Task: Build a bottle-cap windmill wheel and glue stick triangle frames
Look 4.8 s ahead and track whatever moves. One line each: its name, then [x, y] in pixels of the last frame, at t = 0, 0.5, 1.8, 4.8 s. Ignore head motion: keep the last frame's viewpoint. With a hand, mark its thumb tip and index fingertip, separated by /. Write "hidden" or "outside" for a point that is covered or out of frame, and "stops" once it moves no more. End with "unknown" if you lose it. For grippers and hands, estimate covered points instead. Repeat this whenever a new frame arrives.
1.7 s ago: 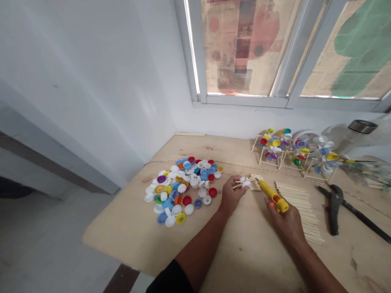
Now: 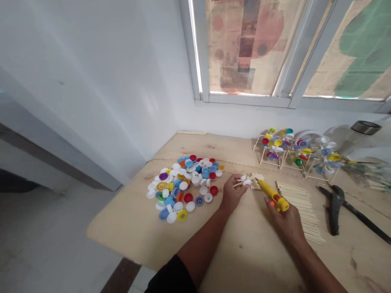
yellow hot glue gun: [273, 195] [274, 195] [270, 195] [351, 222]
pale blue bottle cap: [199, 201] [199, 201] [199, 201] [243, 182]
right hand: [267, 200]/[270, 205] [266, 200]/[270, 204] [263, 202]/[267, 206] [243, 188]/[239, 181]

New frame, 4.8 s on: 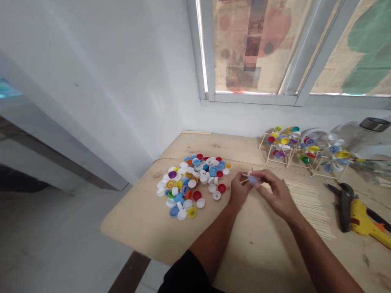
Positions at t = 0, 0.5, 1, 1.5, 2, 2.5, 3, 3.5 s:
pale blue bottle cap: [253, 179] [272, 177] [268, 177] [266, 179] [267, 180] [266, 180] [263, 177] [263, 177]
right hand: [253, 184]/[249, 178] [272, 180]/[269, 175] [269, 182]/[268, 172] [268, 183]/[266, 173] [268, 184]/[266, 174] [268, 185]/[265, 173] [272, 181]/[270, 172] [269, 183]/[265, 175]

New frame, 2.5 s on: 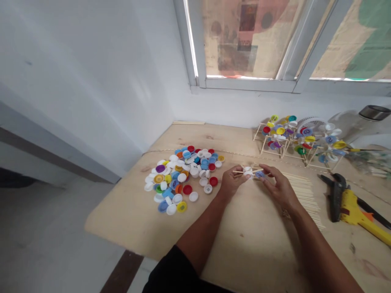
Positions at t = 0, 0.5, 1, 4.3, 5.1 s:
left hand: [252, 177]/[246, 174] [244, 170]/[241, 171] [244, 170]/[241, 172] [247, 174]/[246, 171] [249, 175]/[247, 173]
right hand: [261, 179]/[259, 166] [266, 175]/[264, 165] [262, 177]/[259, 168] [235, 256]/[223, 243] [191, 196]/[188, 196]

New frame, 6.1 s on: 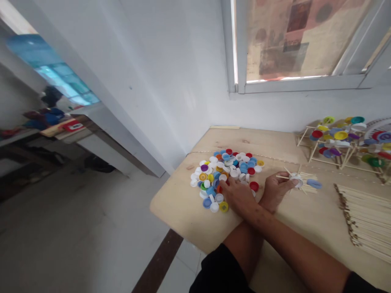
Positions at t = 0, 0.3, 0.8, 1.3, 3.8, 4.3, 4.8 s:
white cap wheel hub with stick spokes: [296, 180] [296, 181] [297, 181] [292, 178] [296, 183] [294, 183] [304, 185]
pale blue bottle cap: [313, 183] [314, 183] [314, 185] [310, 180] [312, 186] [311, 187] [322, 191]
orange bottle cap: [219, 189] [232, 193] [260, 203] [302, 217] hidden hidden [303, 219]
red bottle cap: hidden hidden hidden [302, 201] hidden hidden [294, 215]
left hand: [299, 182]/[295, 180] [300, 182]/[296, 181] [300, 182]/[295, 180] [294, 178]/[289, 177] [298, 186]/[291, 181] [298, 186]/[290, 181] [306, 189]/[297, 184]
right hand: [227, 190]/[222, 185] [226, 193]/[221, 193] [231, 191]/[227, 188] [300, 220]/[294, 214] unknown

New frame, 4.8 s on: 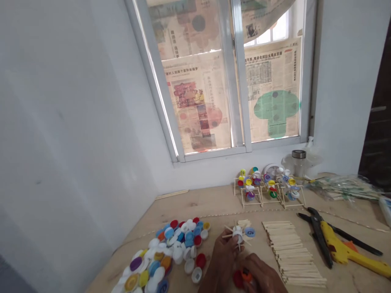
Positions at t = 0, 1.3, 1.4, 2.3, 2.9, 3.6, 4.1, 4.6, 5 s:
white cap wheel hub with stick spokes: [238, 234] [228, 233] [228, 233] [228, 233] [228, 233] [226, 231] stops
pale blue bottle cap: [250, 232] [239, 227] [239, 227] [240, 228] [238, 226] [236, 225] stops
orange bottle cap: [247, 277] [244, 254] [244, 255] [241, 255] [244, 254] [244, 248] [244, 246] [247, 246] [245, 251]
left hand: [238, 236]/[235, 235] [229, 236]/[226, 235] [229, 237]/[226, 235] [229, 237]/[226, 236] [228, 236]/[225, 236] [226, 234]/[224, 236] stops
right hand: [242, 282]/[236, 272] [245, 248]/[242, 254] [244, 248]/[243, 258] [245, 254]/[243, 254] [244, 258]/[243, 255] [246, 244]/[239, 244] [243, 246]/[240, 248] [246, 249]/[241, 248] [246, 255]/[245, 260]

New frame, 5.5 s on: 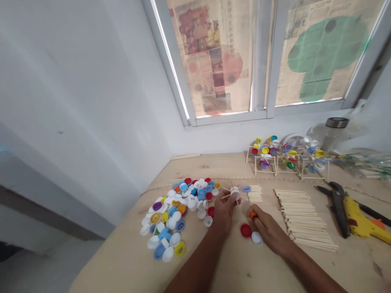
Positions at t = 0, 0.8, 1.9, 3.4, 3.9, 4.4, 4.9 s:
yellow hot glue gun: [358, 219] [358, 219] [358, 219] [358, 219] [359, 219] [365, 211] [297, 180]
right hand: [253, 218]/[251, 222] [257, 223]/[256, 224] [254, 214]/[251, 216] [327, 194]/[321, 194] [373, 232]/[363, 216] [374, 223]/[368, 208] [287, 188]/[289, 186]

